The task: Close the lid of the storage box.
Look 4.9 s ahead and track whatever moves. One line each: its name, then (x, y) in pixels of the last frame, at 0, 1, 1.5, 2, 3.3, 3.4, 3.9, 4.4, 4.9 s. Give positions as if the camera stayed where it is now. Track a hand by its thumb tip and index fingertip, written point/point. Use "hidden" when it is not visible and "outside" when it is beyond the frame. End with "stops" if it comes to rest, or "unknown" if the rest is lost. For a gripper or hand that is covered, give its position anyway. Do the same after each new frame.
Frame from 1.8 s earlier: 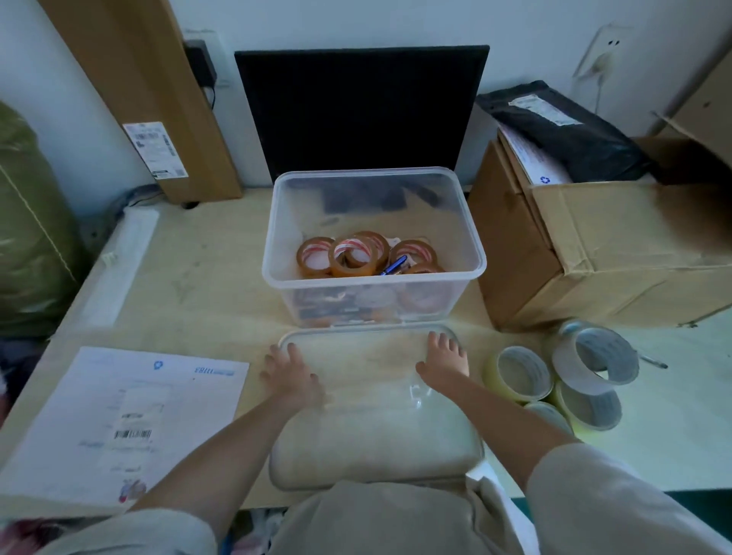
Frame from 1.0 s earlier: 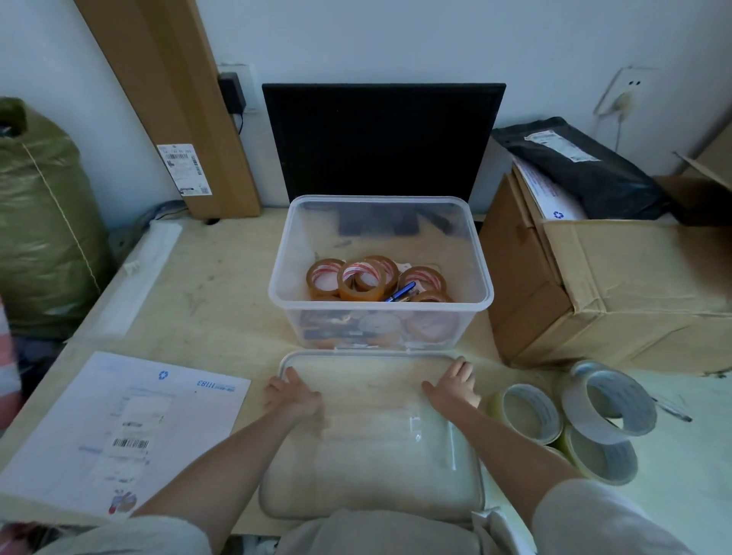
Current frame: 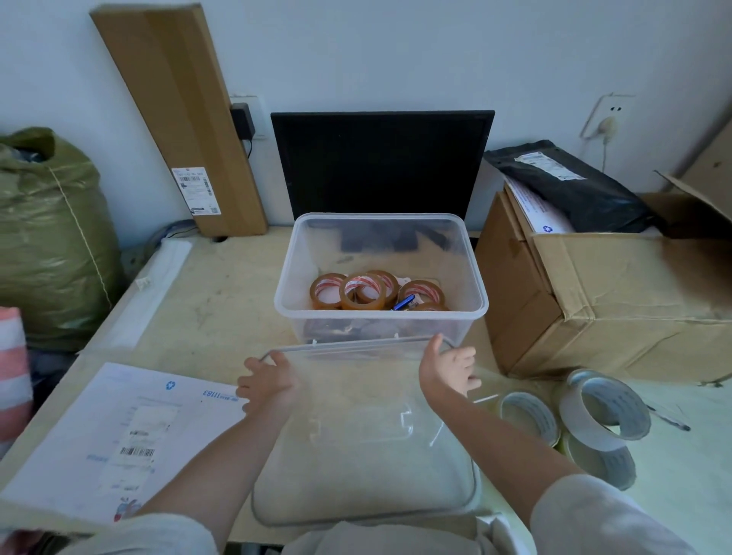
clear plastic box lid: (366, 429) (269, 237) (369, 215) (385, 253) (379, 258) (381, 258) (376, 265) (374, 278) (372, 283)
right hand: (444, 335)/(461, 356) (459, 181)/(475, 202) (491, 227)/(505, 217) (473, 279)/(492, 280) (459, 286)/(462, 261) (427, 285)/(426, 276) (393, 270)/(402, 267) (397, 264)/(401, 290) (519, 392)/(525, 375)

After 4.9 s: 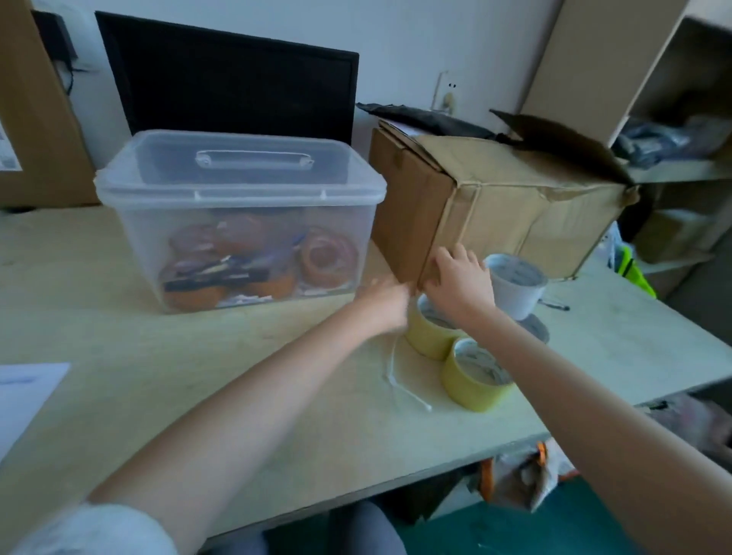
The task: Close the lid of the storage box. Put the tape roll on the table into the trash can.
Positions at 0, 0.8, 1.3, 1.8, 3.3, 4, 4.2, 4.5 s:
yellow tape roll: (432, 328) (464, 270) (561, 322) (635, 534) outside stops
yellow tape roll: (478, 375) (478, 375) (499, 382) outside hidden hidden hidden outside
white tape roll: (514, 285) (514, 285) (514, 285) (514, 285) (514, 285) (596, 284) (720, 389) outside
pale yellow tape roll: (533, 331) (533, 331) (533, 331) (533, 331) (533, 331) (598, 369) (701, 461) outside
left hand: (406, 318)/(411, 286) (465, 308)/(446, 287) (563, 360)/(523, 328) outside/(595, 549) (526, 373)/(532, 345) (573, 303)/(568, 288) (663, 412)/(641, 394) outside
right hand: (432, 276)/(434, 263) (477, 310)/(475, 262) (507, 388)/(498, 352) outside (554, 376)/(561, 324) (565, 419)/(566, 391) (638, 460)/(648, 458) outside

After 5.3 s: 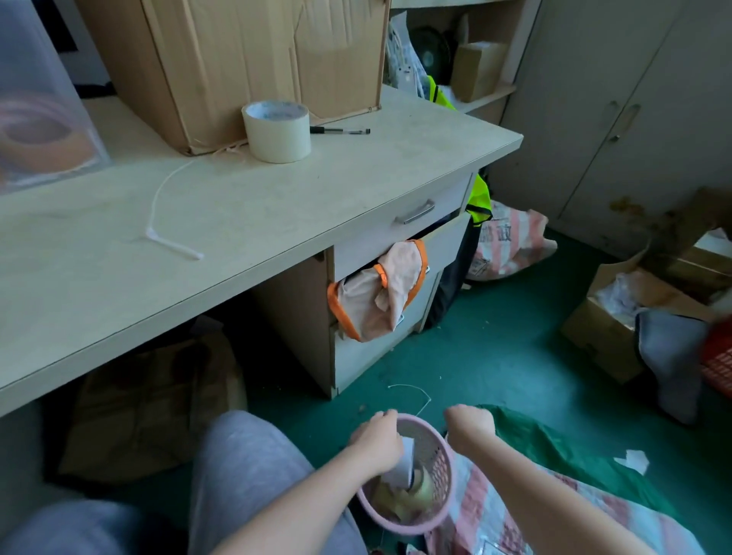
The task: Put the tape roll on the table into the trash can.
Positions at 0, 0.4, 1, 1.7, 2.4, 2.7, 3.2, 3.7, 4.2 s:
white tape roll: (399, 461) (378, 467) stops
pale yellow tape roll: (437, 432) (414, 477) (414, 477) (414, 477) (414, 477) (414, 477) (414, 477) hidden hidden
cream tape roll: (277, 130) (277, 130) (277, 130) (288, 120) (302, 122) (366, 141) (429, 355) (408, 445) (416, 460)
thin white plastic string: (150, 233) (150, 233) (150, 233) (228, 205) (135, 172) outside (449, 322) (400, 415) (429, 430)
left hand: (393, 428)/(392, 406) (385, 279)/(395, 250) (163, 189)/(136, 175) (259, 154)/(249, 140) (189, 164)/(183, 160) (215, 81)/(233, 82) (388, 338)/(384, 353) (389, 462)/(394, 458) (409, 465)/(384, 434)
right hand: (459, 425)/(452, 421) (388, 287)/(398, 261) (291, 162)/(280, 119) (272, 155)/(286, 145) (302, 150)/(302, 138) (350, 177)/(355, 165) (417, 363)/(418, 354) (424, 447)/(418, 444) (438, 463)/(423, 446)

